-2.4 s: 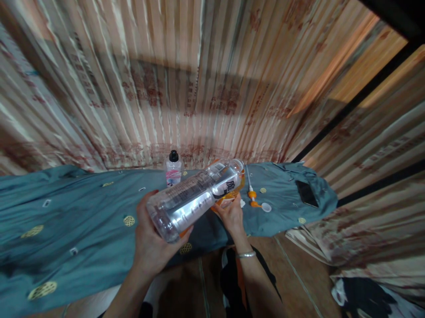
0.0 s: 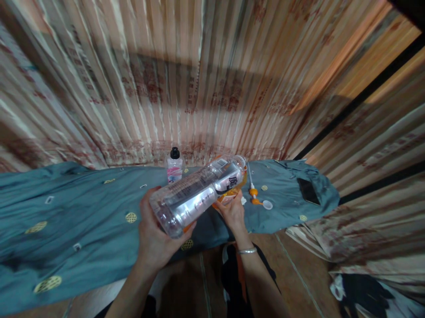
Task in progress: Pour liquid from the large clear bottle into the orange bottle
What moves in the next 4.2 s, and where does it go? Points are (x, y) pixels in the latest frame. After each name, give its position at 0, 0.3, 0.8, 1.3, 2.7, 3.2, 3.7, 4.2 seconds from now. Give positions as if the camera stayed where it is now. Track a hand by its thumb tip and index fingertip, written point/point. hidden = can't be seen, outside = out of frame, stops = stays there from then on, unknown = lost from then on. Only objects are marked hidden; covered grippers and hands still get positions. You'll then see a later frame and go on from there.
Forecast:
left hand: (191, 217)/(158, 189) (191, 217)/(159, 188) (191, 217)/(160, 190) (191, 218)/(159, 190) (189, 217)/(159, 189) (190, 216)/(162, 191) (184, 212)/(162, 190) (180, 212)/(158, 184)

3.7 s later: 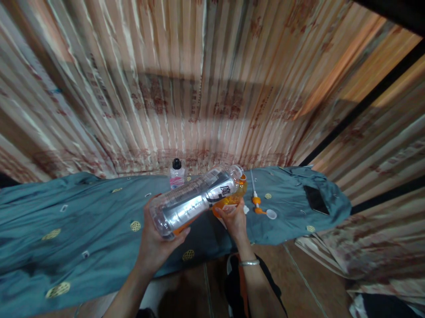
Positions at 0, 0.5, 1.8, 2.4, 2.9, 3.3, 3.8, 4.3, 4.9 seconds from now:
large clear plastic bottle: (195, 201) (193, 201) hidden (188, 195) (191, 195) (185, 192) (182, 193) (180, 194) (185, 195)
right hand: (216, 207)/(237, 195) (216, 207)/(237, 197) (217, 207)/(236, 199) (216, 209)/(235, 199) (215, 209)/(237, 195) (222, 202)/(249, 184) (217, 200)/(244, 181) (220, 197)/(247, 180) (216, 197)/(242, 178)

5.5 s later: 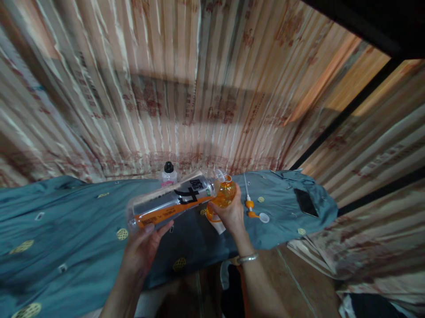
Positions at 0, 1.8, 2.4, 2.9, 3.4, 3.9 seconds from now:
large clear plastic bottle: (177, 201) (183, 210) (181, 211) (184, 209) stops
left hand: (154, 219)/(146, 202) (172, 240)/(150, 209) (172, 239)/(152, 211) (172, 237)/(153, 210) (172, 235)/(151, 209) (173, 232)/(152, 208)

